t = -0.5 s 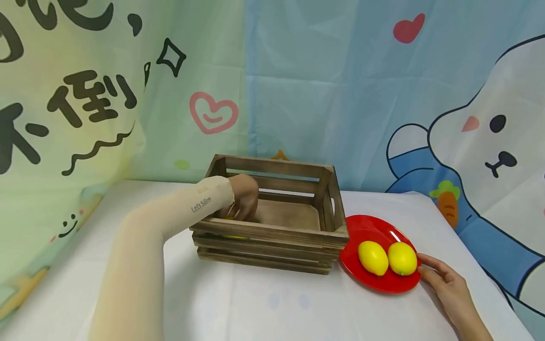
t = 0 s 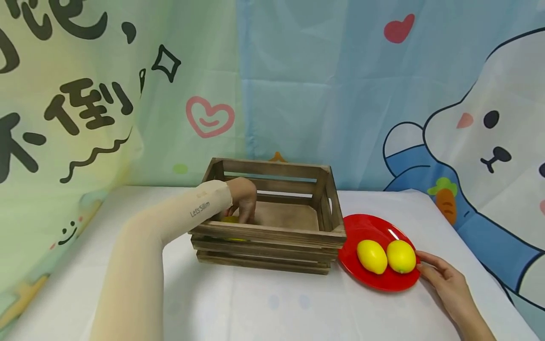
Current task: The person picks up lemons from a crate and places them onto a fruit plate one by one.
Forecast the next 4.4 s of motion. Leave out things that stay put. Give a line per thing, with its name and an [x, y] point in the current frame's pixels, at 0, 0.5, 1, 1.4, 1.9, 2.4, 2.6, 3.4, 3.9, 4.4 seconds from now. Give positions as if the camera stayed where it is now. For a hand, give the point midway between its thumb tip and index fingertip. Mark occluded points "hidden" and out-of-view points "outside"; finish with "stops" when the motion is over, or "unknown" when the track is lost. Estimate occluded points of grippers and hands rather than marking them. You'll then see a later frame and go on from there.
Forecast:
yellow lemon: [232, 221] [249, 215] [255, 208] [270, 191] [288, 165] [326, 188] [352, 223] [396, 287] [392, 272] [387, 267]
yellow lemon: [372, 257] [372, 257] [372, 257] [372, 257] [372, 257] [372, 257] [372, 257] [372, 257] [371, 241] [372, 240]
left hand: [259, 224] [266, 220] [270, 213] [283, 196] [306, 170] [354, 193] [378, 225] [413, 288] [401, 273] [383, 261]

